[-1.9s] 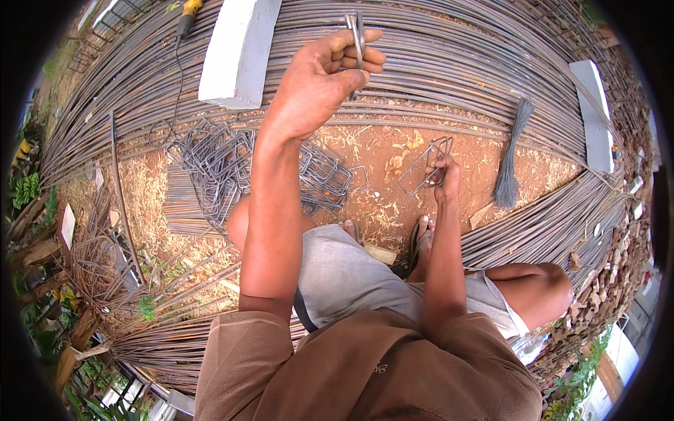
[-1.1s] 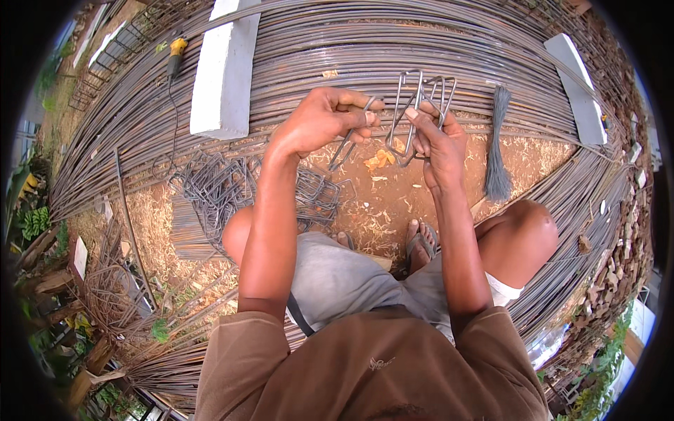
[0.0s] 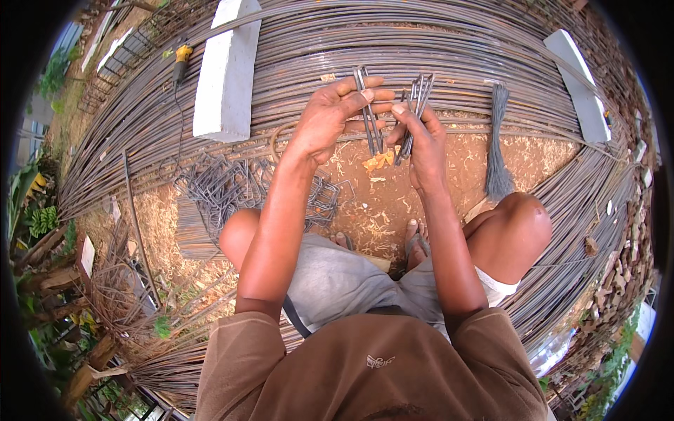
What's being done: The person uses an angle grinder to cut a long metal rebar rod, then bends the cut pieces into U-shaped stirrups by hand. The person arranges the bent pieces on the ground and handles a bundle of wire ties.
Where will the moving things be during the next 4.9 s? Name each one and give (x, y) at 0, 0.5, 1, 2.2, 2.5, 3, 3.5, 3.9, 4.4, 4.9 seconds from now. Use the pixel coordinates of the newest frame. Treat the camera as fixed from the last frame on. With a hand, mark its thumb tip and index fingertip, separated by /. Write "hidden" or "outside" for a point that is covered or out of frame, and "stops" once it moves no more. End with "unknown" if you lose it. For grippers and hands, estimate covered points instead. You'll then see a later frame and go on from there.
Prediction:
stack of bent steel stirrups: (369, 109) (367, 123) (376, 141) (363, 127) (364, 128) (366, 126) (351, 115) (370, 129) (376, 131) (371, 127)
small bunch of steel stirrups: (414, 118) (418, 124) (418, 125) (397, 121) (392, 122) (395, 125) (410, 114) (400, 138) (388, 137) hidden
left hand: (373, 90)/(379, 83) (377, 106)/(384, 99) (393, 134)/(394, 121) (368, 99)/(369, 93) (370, 101)/(371, 95) (374, 103)/(373, 95) (360, 99)/(358, 88) (381, 116)/(381, 106) (382, 111)/(379, 103) (374, 102)/(371, 92)
right hand: (398, 111)/(395, 109) (409, 103)/(402, 106) (397, 110)/(398, 117) (392, 123)/(397, 107) (378, 130)/(391, 117) (372, 131)/(388, 121) (414, 106)/(402, 94) (398, 115)/(397, 103) (393, 120)/(391, 118) (378, 132)/(378, 133)

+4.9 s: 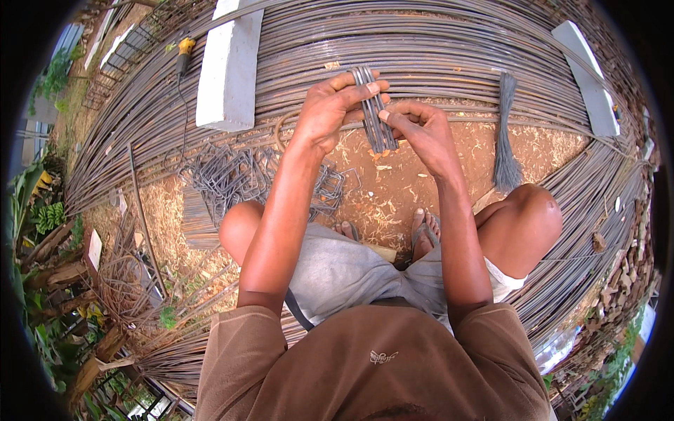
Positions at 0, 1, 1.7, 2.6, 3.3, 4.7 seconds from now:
stack of bent steel stirrups: (374, 112) (359, 109) (256, 103) (259, 117) (308, 114) (244, 108)
rectangular steel stirrup: hidden hidden hidden (341, 142) (325, 113) hidden
left hand: (376, 86)/(374, 76) (361, 85)/(366, 82) (229, 87)/(249, 70) (252, 98)/(273, 80) (311, 89)/(326, 83) (227, 88)/(243, 68)
right hand: (381, 117)/(382, 118) (359, 122)/(356, 130) (322, 171)/(320, 163) (337, 148)/(339, 146) (319, 146)/(326, 139) (313, 164)/(316, 155)

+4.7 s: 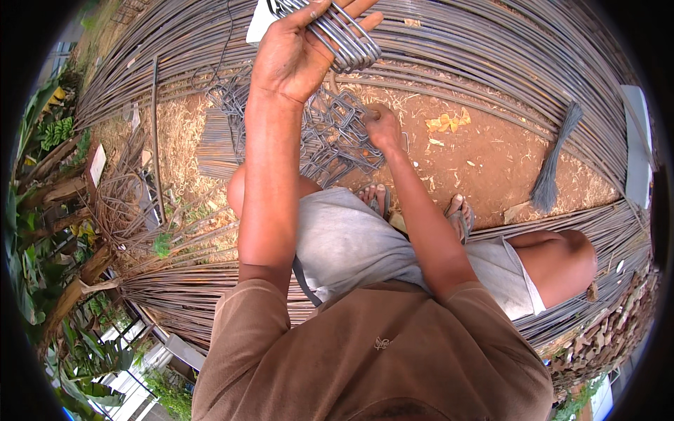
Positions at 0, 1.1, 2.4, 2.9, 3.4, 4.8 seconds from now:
stack of bent steel stirrups: (335, 29) (327, 34) (385, 71) (339, 54) (291, 43) (278, 34)
rectangular steel stirrup: (353, 118) (444, 39) (439, 76) (357, 52) hidden hidden
left hand: outside (324, 17)/(359, 0) (414, 69)/(421, 65) (343, 27)/(367, 26) (290, 20)/(309, 9) (280, 6)/outside
right hand: (366, 115)/(371, 107) (455, 87)/(463, 77) (471, 48)/(464, 34) (404, 25)/(395, 13) (317, 123)/(323, 122) (350, 97)/(354, 95)

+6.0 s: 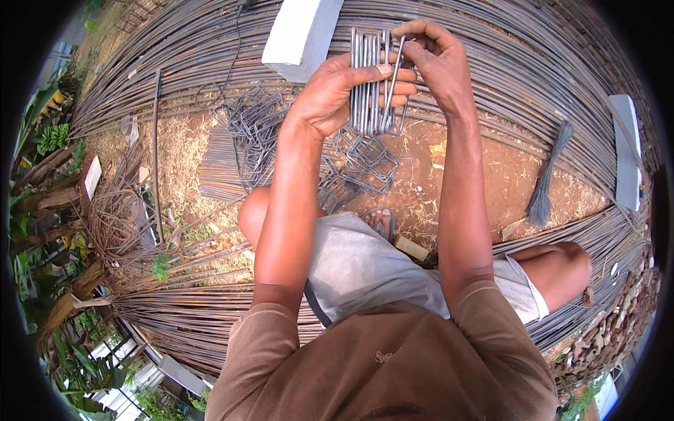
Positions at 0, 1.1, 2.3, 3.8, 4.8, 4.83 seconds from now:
stack of bent steel stirrups: (371, 82) (336, 65) (332, 70) (380, 87) (358, 75) (364, 75)
left hand: (391, 69)/(398, 63) (349, 52)/(351, 33) (349, 58)/(351, 45) (400, 84)/(398, 70) (381, 65)/(378, 51) (379, 65)/(376, 50)
right hand: (402, 47)/(394, 38) (326, 156)/(328, 144) (361, 93)/(363, 66) (417, 48)/(407, 53) (373, 142)/(376, 139) (363, 157)/(367, 150)

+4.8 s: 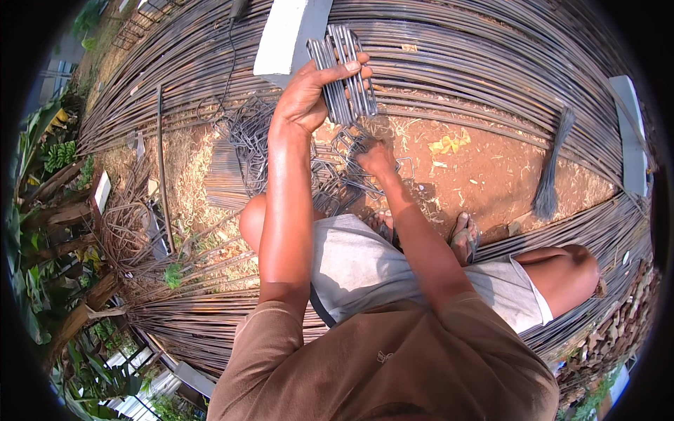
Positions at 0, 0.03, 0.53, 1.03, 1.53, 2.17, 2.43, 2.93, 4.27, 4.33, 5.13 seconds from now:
stack of bent steel stirrups: (343, 76) (349, 75) (338, 72) (350, 77) (344, 76) (337, 75) (349, 83) (381, 96) (354, 86) (354, 87) (357, 80)
rectangular steel stirrup: (366, 149) (366, 149) (400, 98) (385, 70) (366, 72) (364, 74) (374, 84) hidden hidden hidden hidden
rectangular steel stirrup: hidden hidden hidden hidden hidden (410, 117) (448, 120) (425, 107) hidden hidden hidden
rectangular steel stirrup: hidden hidden hidden hidden hidden hidden hidden hidden (415, 98) (422, 91) (386, 75)
left hand: (363, 64)/(362, 50) (362, 65)/(360, 50) (346, 59)/(348, 42) (369, 66)/(367, 50) (354, 61)/(357, 51) (349, 67)/(346, 49) (363, 75)/(364, 60) (395, 86)/(402, 79) (367, 75)/(372, 66) (367, 74)/(371, 65) (370, 65)/(374, 56)
right hand: (372, 140)/(375, 136) (363, 155)/(367, 148) (410, 112)/(410, 105) (387, 95)/(389, 84) (397, 101)/(398, 101) (422, 125)/(420, 121) (466, 96)/(467, 96) (457, 83)/(458, 89) (409, 130)/(409, 125) (424, 118)/(426, 110) (395, 103)/(397, 92)

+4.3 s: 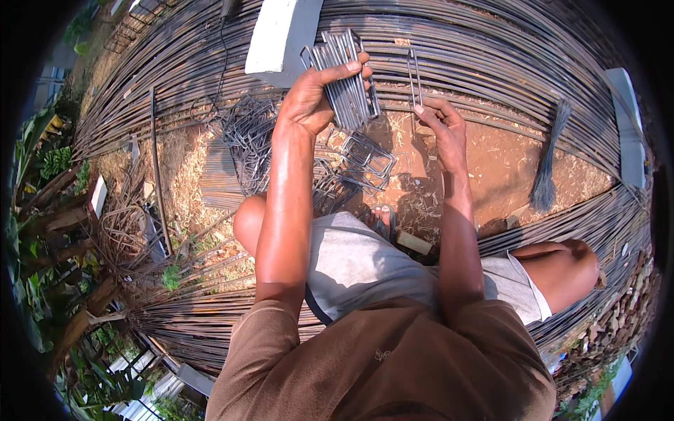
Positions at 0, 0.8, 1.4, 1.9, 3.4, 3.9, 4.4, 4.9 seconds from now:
stack of bent steel stirrups: (344, 81) (348, 75) (339, 73) (352, 81) (357, 74) (352, 76) (343, 71) (355, 70)
rectangular steel stirrup: (415, 84) (377, 69) hidden hidden hidden hidden hidden hidden
rectangular steel stirrup: hidden hidden (378, 133) (472, 109) hidden hidden hidden hidden
rectangular steel stirrup: hidden hidden hidden hidden hidden (376, 189) (408, 127) (440, 110)
left hand: (357, 68)/(362, 59) (360, 59)/(364, 49) (350, 62)/(353, 52) (365, 68)/(371, 62) (360, 56)/(367, 45) (355, 53)/(361, 47) (352, 57)/(356, 43) (367, 59)/(370, 49)
right hand: (418, 111)/(420, 103) (387, 96)/(389, 85) (381, 122)/(381, 123) (488, 65)/(477, 63) (363, 186)/(362, 176) (371, 181)/(375, 177) (408, 138)/(410, 132) (444, 117)/(440, 109)

